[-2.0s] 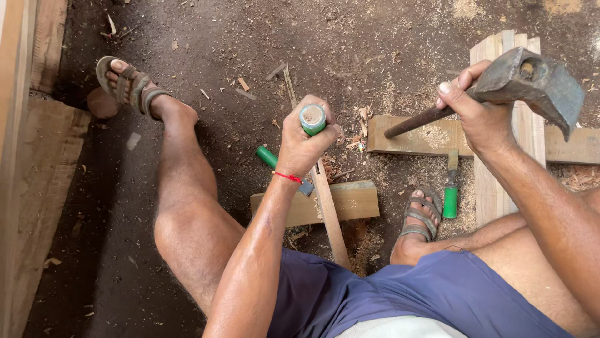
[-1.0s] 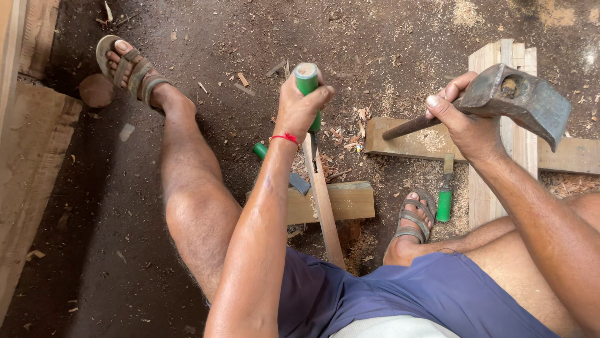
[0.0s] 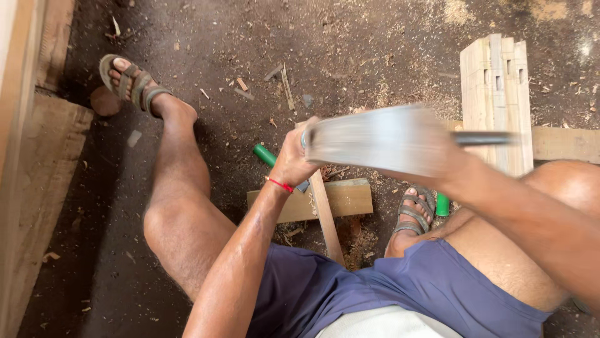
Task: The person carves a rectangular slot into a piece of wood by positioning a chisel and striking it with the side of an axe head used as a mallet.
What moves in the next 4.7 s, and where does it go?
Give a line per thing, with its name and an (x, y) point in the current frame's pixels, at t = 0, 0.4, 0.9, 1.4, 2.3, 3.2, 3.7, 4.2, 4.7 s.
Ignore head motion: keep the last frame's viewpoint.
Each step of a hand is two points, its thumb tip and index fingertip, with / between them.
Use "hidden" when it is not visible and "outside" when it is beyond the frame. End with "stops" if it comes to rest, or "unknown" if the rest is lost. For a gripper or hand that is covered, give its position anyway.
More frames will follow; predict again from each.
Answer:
axe with steel head and dark handle: (394, 141) (520, 176) (517, 162) (466, 161) (439, 152) (447, 100) (420, 110) (420, 109) (430, 101)
green-handled chisel: (307, 143) (315, 151) (316, 147) (319, 148) (311, 141) (328, 185) (322, 177) (322, 175) (316, 173)
left hand: (336, 154)/(331, 135) (336, 158)/(328, 151) (340, 153)/(329, 147) (344, 154)/(333, 149) (336, 145)/(322, 144) (349, 210)/(347, 191) (342, 198)/(340, 178) (341, 195)/(337, 176) (335, 185)/(331, 170)
right hand: (364, 146)/(364, 139) (401, 132)/(397, 117) (414, 119)/(429, 112) (384, 133)/(384, 129) (370, 137)/(385, 134) (417, 99)/(430, 102) (424, 96)/(434, 109) (418, 99)/(430, 106) (404, 101)/(418, 109)

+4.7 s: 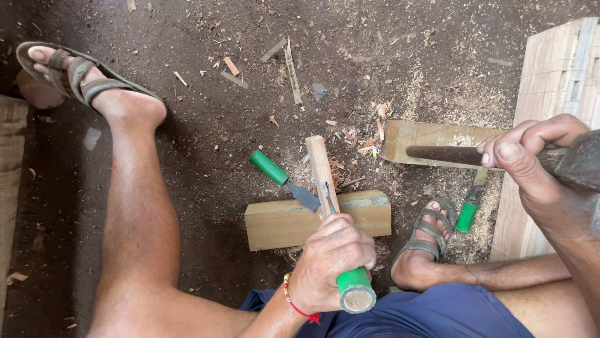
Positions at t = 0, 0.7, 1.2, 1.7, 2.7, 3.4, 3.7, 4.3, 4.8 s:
axe with steel head and dark handle: (553, 160) (551, 160) (523, 192) (470, 263) (451, 316) (456, 244) outside (442, 265) (444, 280)
green-handled chisel: (345, 255) (357, 255) (344, 256) (349, 260) (350, 261) (341, 232) (345, 244) (333, 228) (340, 238)
left hand: (373, 278)/(370, 262) (387, 292)/(381, 266) (374, 278)/(365, 260) (384, 293)/(372, 270) (374, 273)/(375, 254) (367, 249)/(377, 229) (368, 259)/(374, 247) (362, 246)/(375, 221) (374, 256)/(378, 234)
right hand: (503, 146)/(522, 163) (499, 150)/(520, 162) (470, 185)/(482, 182) (435, 271)/(442, 239) (425, 276)/(421, 253) (444, 262)/(442, 255) (452, 307)/(453, 302) (424, 284)/(422, 271) (418, 292)/(421, 270)

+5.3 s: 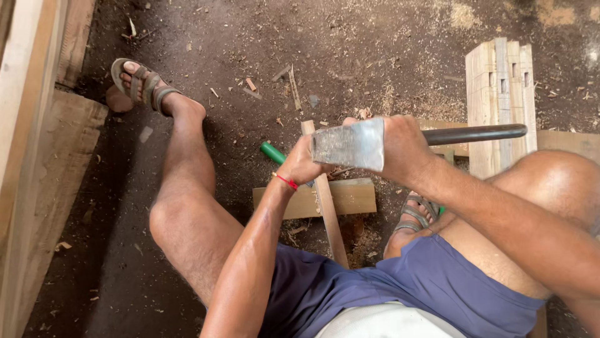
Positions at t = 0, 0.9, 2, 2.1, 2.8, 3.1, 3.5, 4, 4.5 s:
axe with steel head and dark handle: (364, 144) (469, 114) (431, 112) (427, 110) (469, 61) (476, 69) (472, 79) (425, 124) (399, 142)
green-handled chisel: (313, 150) (323, 148) (289, 112) (294, 113) (294, 119) (290, 121) (300, 125) (328, 141) (323, 139)
left hand: (338, 166)/(344, 144) (331, 165)/(333, 154) (304, 124)/(300, 105) (309, 127)/(306, 109) (306, 133)/(301, 114) (302, 133)/(295, 114) (311, 138)/(307, 122) (336, 157)/(343, 142) (345, 157)/(348, 134)
right hand: (354, 143)/(346, 129) (392, 129)/(400, 117) (450, 69)/(464, 81) (441, 69)/(455, 77) (426, 78)/(439, 80) (422, 88)/(435, 91) (406, 104)/(422, 116) (379, 125)/(381, 116) (359, 135)/(367, 128)

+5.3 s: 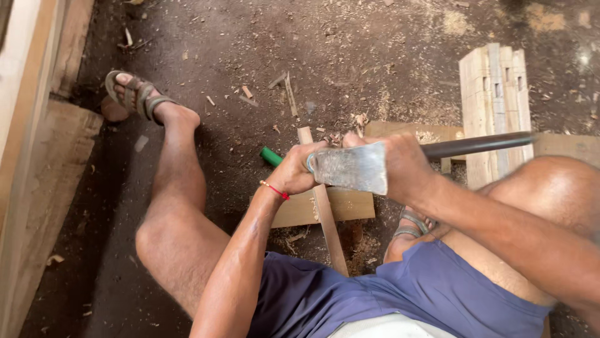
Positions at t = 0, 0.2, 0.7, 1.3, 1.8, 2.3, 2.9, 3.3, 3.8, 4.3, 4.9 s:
axe with steel head and dark handle: (366, 165) (395, 168) (351, 154) (389, 170) (371, 174) (373, 183) (460, 134) (453, 107) (444, 85) (439, 89) (444, 93)
green-handled chisel: (310, 162) (315, 159) (311, 157) (315, 158) (313, 164) (312, 164) (313, 138) (246, 143) (253, 140) (257, 138) (257, 149)
left hand: (337, 174)/(335, 160) (335, 175)/(339, 150) (334, 169)/(337, 149) (334, 169)/(334, 154) (330, 173)/(326, 162) (330, 169)/(330, 159) (341, 134)/(325, 131) (247, 129)/(235, 126) (268, 147)/(252, 133) (272, 146)/(256, 133) (268, 158)/(252, 144)
right hand: (343, 160)/(352, 152) (338, 167)/(342, 164) (340, 158)/(349, 149) (345, 164)/(360, 152) (341, 171)/(358, 160) (336, 178)/(353, 162) (387, 126)/(399, 122) (407, 106)/(423, 107) (409, 85)/(421, 91) (405, 91)/(417, 97) (398, 97)/(410, 98)

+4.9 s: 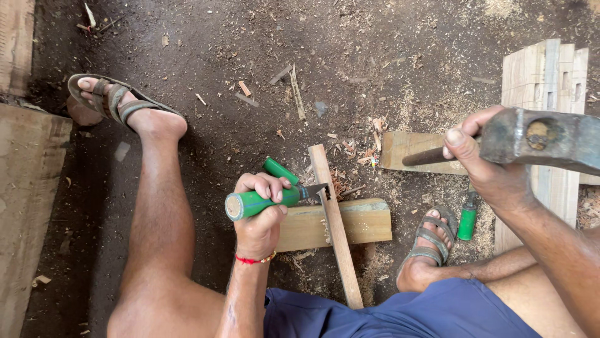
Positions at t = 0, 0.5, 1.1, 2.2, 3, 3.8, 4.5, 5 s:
axe with steel head and dark handle: (520, 139) (528, 155) (517, 163) (453, 177) (352, 207) (374, 226) (469, 214) outside
green-handled chisel: (270, 199) (274, 209) (279, 210) (282, 209) (281, 183) (302, 183) (321, 184) (290, 202)
left hand: (283, 209)/(264, 195) (283, 218)/(264, 205) (287, 222)/(267, 207) (298, 217)/(280, 207) (335, 202)/(322, 172) (356, 194)/(351, 186) (345, 186)/(337, 182) (315, 175)/(289, 176)
right hand: (453, 136)/(467, 136) (441, 152)/(455, 152) (424, 161)/(439, 160) (370, 192)/(385, 161) (375, 207)/(351, 185) (388, 206)/(376, 198) (437, 206)/(444, 192) (575, 194)/outside

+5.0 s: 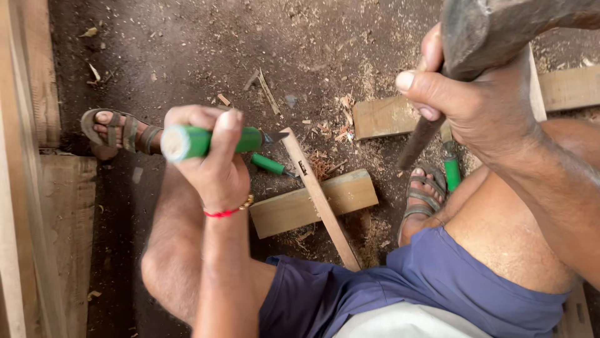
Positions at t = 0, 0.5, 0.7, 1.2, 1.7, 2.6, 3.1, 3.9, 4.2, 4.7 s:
axe with steel head and dark handle: (473, 52) (505, 79) (503, 77) (484, 85) (451, 83) (390, 123) (386, 131) (387, 137) (363, 154) (375, 160)
green-handled chisel: (220, 141) (363, 115) (370, 116) (366, 117) (353, 120) (323, 145) (317, 147) (312, 151) (304, 160) (311, 159)
left hand: (235, 118)/(213, 120) (382, 135)/(377, 113) (383, 135)/(381, 108) (378, 136)/(377, 108) (360, 139)/(367, 109) (336, 159)/(342, 127) (332, 162)/(339, 130) (331, 169)/(333, 139) (331, 167)/(329, 149) (331, 166)/(328, 152)
right hand: (409, 78)/(428, 72) (548, 13)/(549, 63) (556, 21)/(558, 65) (512, 22)/(521, 66) (402, 116)/(402, 96) (370, 142)/(361, 131) (353, 149)/(355, 131) (340, 152)/(344, 140) (329, 152)/(334, 141) (331, 159)/(341, 148)

